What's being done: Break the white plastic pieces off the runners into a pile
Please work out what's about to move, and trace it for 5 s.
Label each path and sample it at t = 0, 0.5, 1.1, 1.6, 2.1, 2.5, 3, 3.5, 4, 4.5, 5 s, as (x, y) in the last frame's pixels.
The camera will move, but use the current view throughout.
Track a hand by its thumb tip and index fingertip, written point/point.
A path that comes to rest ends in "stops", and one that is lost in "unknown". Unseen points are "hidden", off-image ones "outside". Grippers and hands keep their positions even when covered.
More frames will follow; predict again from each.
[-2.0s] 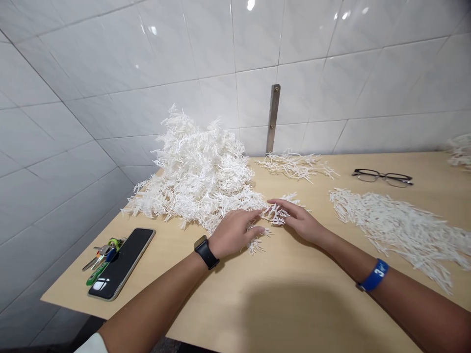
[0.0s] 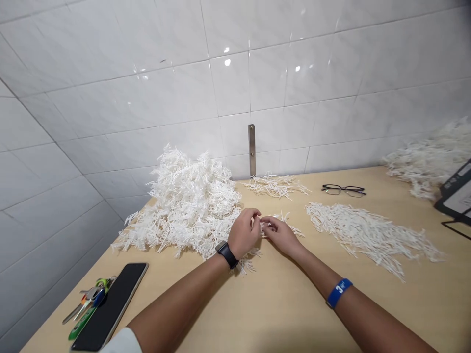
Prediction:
white plastic runner with attached pieces: (263, 227) (265, 229) (268, 228) (267, 226) (269, 232) (270, 231) (276, 232) stops
left hand: (258, 220)/(261, 219) (261, 223)/(263, 226) (316, 328)/(318, 336) (292, 257)/(290, 265) (272, 237)/(275, 244) (271, 231)/(271, 241) (276, 237)/(279, 248) (275, 238)/(273, 243) (273, 235)/(270, 247) (272, 233)/(269, 238) (273, 237)/(270, 242)
right hand: (262, 228)/(258, 223) (266, 226)/(262, 224) (273, 225)/(266, 223) (273, 222)/(268, 220) (275, 228)/(276, 232) (273, 233)/(275, 238) (276, 229)/(280, 244) (271, 240)/(272, 254) (278, 242)/(286, 256) (317, 218)/(316, 215) (271, 241)/(276, 252)

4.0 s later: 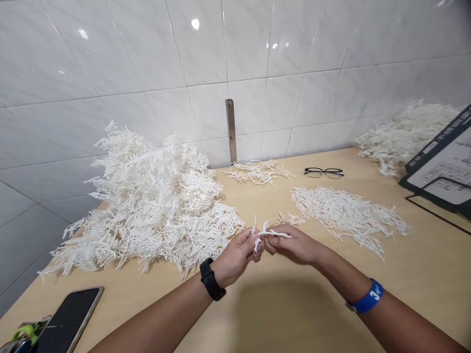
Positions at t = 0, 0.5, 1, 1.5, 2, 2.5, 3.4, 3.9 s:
left hand: (263, 234)/(259, 246) (261, 230)/(256, 234) (261, 233)/(258, 238) (268, 237)/(266, 245) (268, 242)/(267, 249) (268, 246)/(269, 254) (269, 249)/(267, 253) (267, 250)/(264, 250)
right hand: (267, 239)/(276, 253) (305, 205)/(302, 201) (259, 238)/(265, 249) (262, 242)/(261, 256) (266, 246)/(265, 262) (268, 252)/(268, 267) (273, 247)/(279, 254) (269, 244)/(276, 253)

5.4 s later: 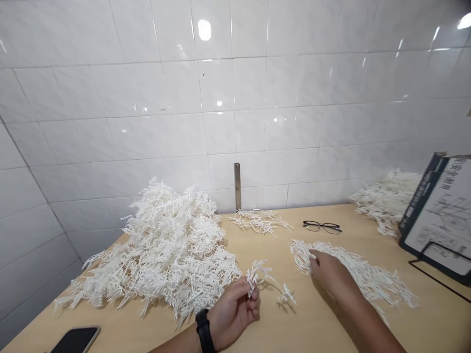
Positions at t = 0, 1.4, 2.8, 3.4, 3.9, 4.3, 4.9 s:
white plastic runner with attached pieces: (263, 278) (255, 288) (265, 287) (263, 290) stops
left hand: (255, 286)/(251, 291) (259, 289)/(263, 298) (262, 289)/(258, 300) (266, 295)/(262, 302) (265, 294)/(263, 316) (261, 288)/(259, 314) (262, 294)/(262, 337)
right hand: (311, 260)/(307, 258) (261, 297)/(269, 317) (281, 261)/(289, 283) (259, 302)/(262, 320) (260, 286)/(262, 315) (263, 281)/(277, 303) (261, 285)/(281, 313)

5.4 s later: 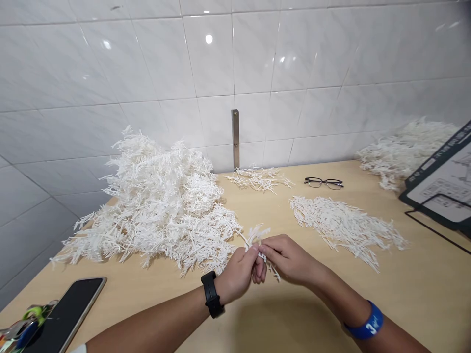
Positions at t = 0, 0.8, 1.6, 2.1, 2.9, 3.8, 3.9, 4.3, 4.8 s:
white plastic runner with attached pieces: (258, 246) (263, 241) (210, 134) (201, 128) (262, 149) (232, 145) (231, 146) (227, 154) (243, 143)
left hand: (261, 243)/(260, 279) (263, 241)/(261, 273) (212, 108)/(228, 140) (151, 62)/(206, 111) (242, 142)/(254, 138) (210, 132)/(223, 129) (208, 132)/(220, 129) (206, 133)/(218, 129) (218, 134)/(227, 130)
right hand: (259, 245)/(264, 270) (301, 212)/(320, 225) (260, 101)/(244, 109) (204, 184)/(205, 189) (255, 113)/(250, 124) (246, 125)/(238, 136) (250, 132)/(242, 144) (253, 176)/(251, 185) (258, 117)/(256, 156)

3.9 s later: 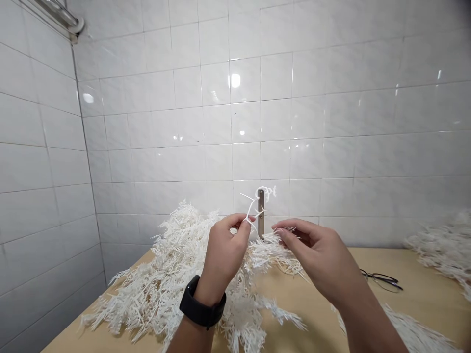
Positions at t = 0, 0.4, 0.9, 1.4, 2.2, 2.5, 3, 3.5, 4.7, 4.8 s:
white plastic runner with attached pieces: (263, 233) (260, 239) (273, 234) (271, 237) (259, 244) (259, 249) (252, 258) (255, 258) (261, 260) (262, 260)
left hand: (248, 221)/(255, 218) (247, 222)/(254, 218) (255, 224)/(261, 220) (256, 221)/(262, 211) (260, 223)/(265, 227) (266, 225)/(266, 246) (269, 234)/(264, 262) (264, 229)/(267, 265) (269, 224)/(264, 253) (271, 226)/(266, 254)
right hand: (278, 229)/(272, 232) (281, 262)/(280, 270) (283, 225)/(283, 247) (287, 216)/(282, 238) (264, 225)/(260, 240) (267, 225)/(266, 252) (265, 236)/(268, 262) (277, 236)/(283, 272) (291, 232)/(296, 254) (274, 236)/(281, 252)

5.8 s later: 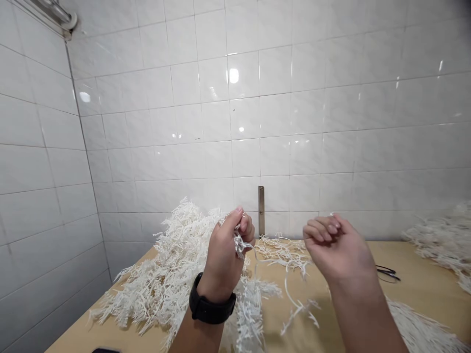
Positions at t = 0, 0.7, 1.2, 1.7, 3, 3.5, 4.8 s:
white plastic runner with attached pieces: (249, 255) (259, 251) (259, 253) (260, 255) (268, 333) (270, 341) (272, 329)
left hand: (246, 205)/(241, 231) (268, 214)/(263, 222) (266, 217)/(264, 230) (271, 219)/(264, 241) (281, 296)/(272, 311) (284, 304)/(275, 319) (270, 279)/(274, 289)
right hand: (328, 208)/(339, 229) (292, 213)/(291, 231) (263, 229)/(275, 256) (276, 234)/(294, 268) (277, 315)/(288, 328) (278, 321)/(294, 337) (332, 298)/(343, 320)

